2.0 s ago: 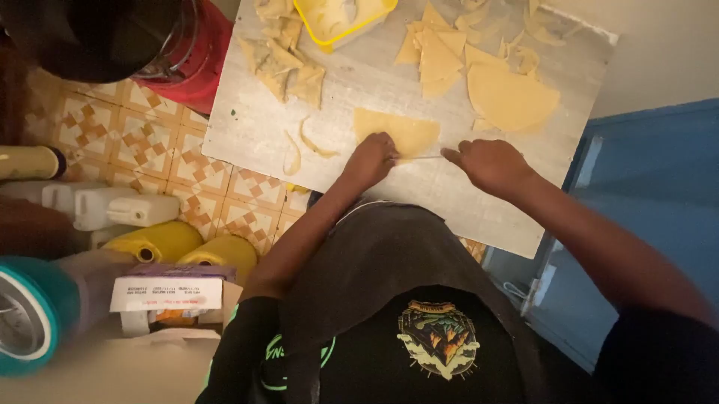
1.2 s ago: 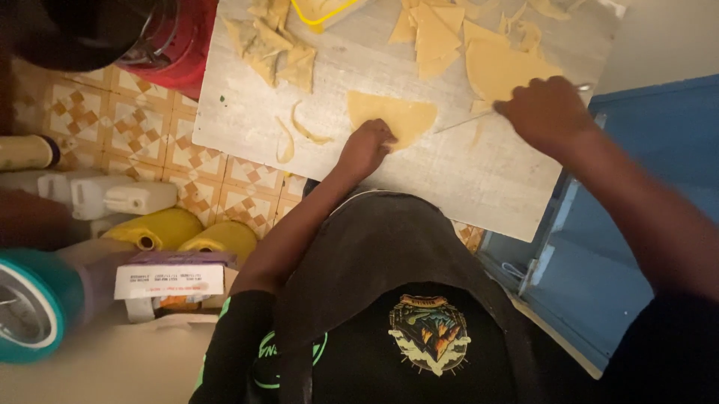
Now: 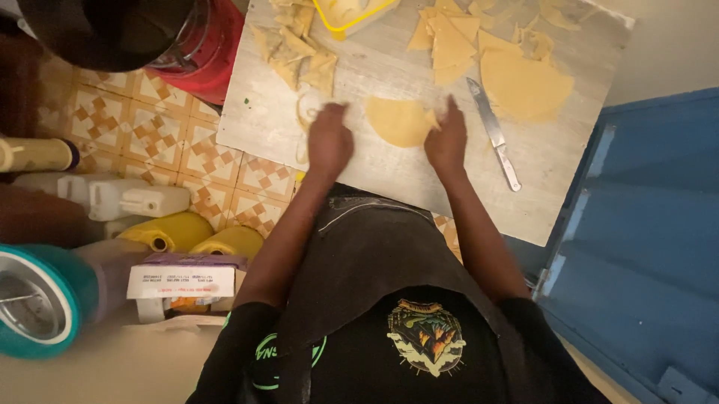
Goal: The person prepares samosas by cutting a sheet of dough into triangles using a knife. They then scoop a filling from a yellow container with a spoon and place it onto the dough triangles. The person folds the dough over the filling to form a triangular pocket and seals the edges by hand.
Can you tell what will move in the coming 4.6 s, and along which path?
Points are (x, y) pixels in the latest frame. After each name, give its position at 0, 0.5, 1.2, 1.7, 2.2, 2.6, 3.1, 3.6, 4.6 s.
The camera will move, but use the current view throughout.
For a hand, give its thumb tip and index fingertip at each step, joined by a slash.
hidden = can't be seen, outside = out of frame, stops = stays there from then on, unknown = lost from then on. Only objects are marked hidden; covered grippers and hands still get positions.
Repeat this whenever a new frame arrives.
thin dough strip: (338, 127) (325, 116) stops
left hand: (342, 132)/(346, 109) (375, 164)/(379, 142) (383, 162)/(394, 146) (385, 160)/(391, 139) (377, 161)/(386, 140) (377, 160)/(386, 139) (379, 160)/(388, 140) (380, 159)/(390, 138) (385, 155)/(393, 138)
right hand: (434, 131)/(454, 100) (405, 140)/(413, 118) (405, 141)/(417, 117) (399, 140)/(423, 98) (306, 32)/(347, 17) (305, 24)/(333, 14) (303, 12)/(338, 12) (307, 27)/(343, 16) (404, 152)/(413, 129)

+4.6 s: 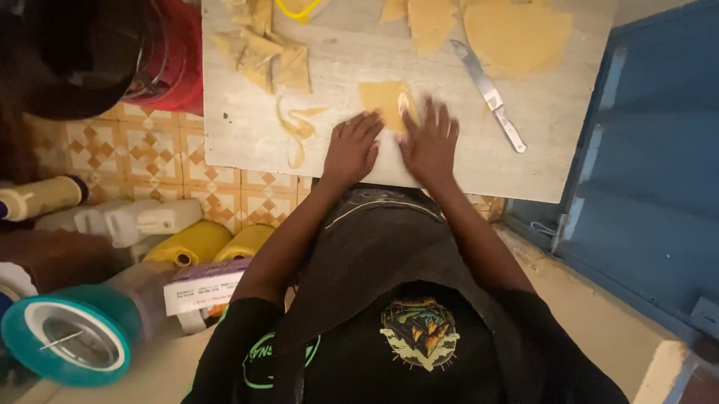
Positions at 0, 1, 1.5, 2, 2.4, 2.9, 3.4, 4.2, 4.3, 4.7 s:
semicircular dough sheet: (388, 104) (384, 103) (383, 104) (381, 102) (386, 107) (387, 105) (391, 106) (406, 111) stops
left hand: (378, 144)/(383, 124) (379, 146)/(383, 127) (377, 148)/(382, 128) (376, 147)/(381, 128) (376, 147)/(380, 128) (378, 145)/(381, 125) (379, 131)/(380, 122) (401, 120)/(398, 117) (404, 126)/(400, 125) (391, 124)/(399, 120)
right hand: (397, 137)/(402, 110) (396, 123)/(406, 98) (392, 124)/(401, 95) (395, 120)/(403, 91) (394, 142)/(401, 114) (390, 147)/(397, 118) (395, 143)/(403, 128) (418, 126)/(439, 108) (418, 122)/(436, 105) (413, 125)/(427, 107)

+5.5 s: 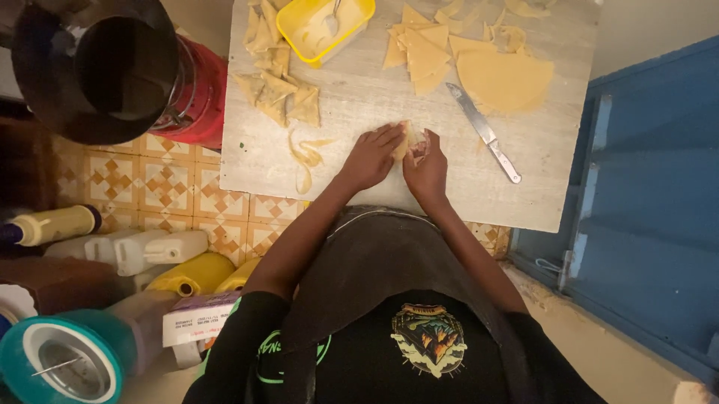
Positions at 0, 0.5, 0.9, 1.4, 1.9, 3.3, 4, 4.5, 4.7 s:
semicircular dough sheet: (402, 141) (401, 142) (412, 139) (406, 144) (410, 147) (403, 157) (413, 137) (410, 134) (408, 141)
left hand: (394, 156)/(402, 137) (387, 136)/(387, 132) (402, 146)/(402, 140) (391, 144)/(403, 134) (399, 155)/(410, 137) (402, 152)/(405, 137) (400, 133)/(414, 110) stops
right hand: (411, 152)/(424, 131) (421, 146)/(439, 126) (422, 146)/(435, 133) (424, 150)/(432, 134) (423, 151)/(433, 136) (405, 156)/(422, 130) (432, 136)/(437, 110) (420, 133)/(428, 102) (417, 133)/(419, 108)

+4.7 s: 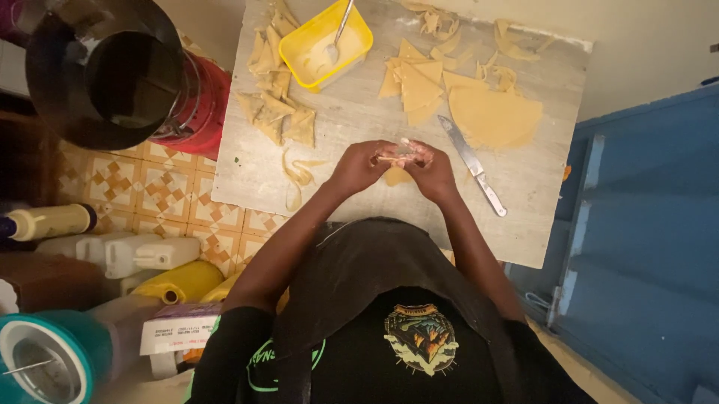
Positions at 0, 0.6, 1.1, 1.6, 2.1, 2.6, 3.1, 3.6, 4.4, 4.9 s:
kitchen knife with pale handle: (473, 165) (473, 165) (473, 165) (473, 165) (473, 165) (473, 165) (474, 166) (471, 182) (366, 193) (369, 203)
semicircular dough sheet: (395, 169) (408, 113) stops
semicircular dough sheet: (494, 117) (494, 117) (498, 114) (505, 112) (422, 164) (402, 186) (398, 175) (372, 169) stops
left hand: (390, 162)/(396, 143) (381, 144)/(398, 114) (379, 165)/(384, 142) (379, 165)/(383, 146) (378, 150)/(395, 166) (368, 175)/(368, 154) (355, 169)/(349, 151) (328, 158)/(326, 142) (326, 166)/(325, 150) (324, 167)/(326, 150)
right hand: (403, 163)/(408, 140) (497, 104)/(494, 99) (518, 125)/(552, 114) (525, 114)/(554, 95) (442, 146)/(457, 124) (440, 189)/(462, 173) (478, 203)/(496, 186) (471, 218)/(479, 199) (372, 216)/(374, 195) (378, 230)/(377, 205)

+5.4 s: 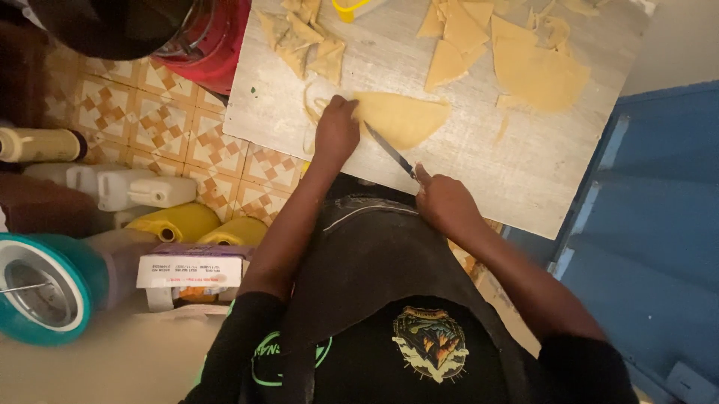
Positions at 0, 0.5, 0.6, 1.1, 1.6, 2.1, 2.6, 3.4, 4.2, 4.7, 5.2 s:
kitchen knife with pale handle: (407, 167) (397, 166) (395, 160) (383, 162) (377, 157) (374, 142) (381, 154) (406, 162) (428, 156) (448, 144) (472, 131)
left hand: (353, 119)/(354, 103) (354, 122)/(355, 105) (355, 122)/(354, 105) (356, 123)/(353, 106) (354, 121)/(353, 107) (354, 123)/(351, 112) (351, 121)/(351, 106) (354, 122)/(352, 106) (370, 135)/(369, 125) (388, 144)/(393, 135) (397, 143)/(392, 136)
right hand: (422, 192)/(418, 170) (411, 191)/(408, 168) (408, 185)/(406, 163) (392, 194)/(396, 164) (380, 197)/(389, 162) (377, 179)/(384, 145) (384, 192)/(387, 158) (425, 201)/(413, 169) (460, 182)/(438, 157) (489, 156)/(461, 146) (517, 140)/(483, 132)

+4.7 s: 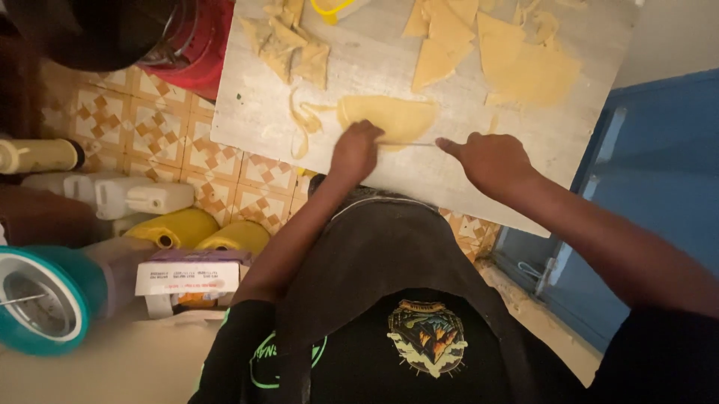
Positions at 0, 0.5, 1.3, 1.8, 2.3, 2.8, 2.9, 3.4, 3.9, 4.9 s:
kitchen knife with pale handle: (434, 145) (458, 131) (526, 83) (499, 137) (495, 134) (495, 134) (495, 134) (495, 134) (492, 132) (443, 151)
semicircular dough sheet: (389, 118) (391, 114) (389, 116) (392, 111) (427, 126) (397, 145) (396, 144) (414, 139) (404, 130) (407, 147)
left hand: (376, 145)/(381, 136) (386, 144)/(380, 136) (376, 153)/(387, 144) (350, 130)/(346, 95) (405, 135)/(418, 118) (397, 134)/(406, 122) (395, 129)/(401, 119) (399, 132)/(392, 111) (391, 134)/(380, 113) (398, 130)/(403, 115)
right hand: (475, 156)/(447, 145) (504, 137)/(470, 130) (577, 93)/(531, 81) (510, 177)/(511, 152) (449, 143)/(473, 118) (420, 144)/(429, 114) (413, 154)/(422, 119) (447, 120)/(455, 95) (492, 156)/(508, 138) (449, 175)/(455, 152)

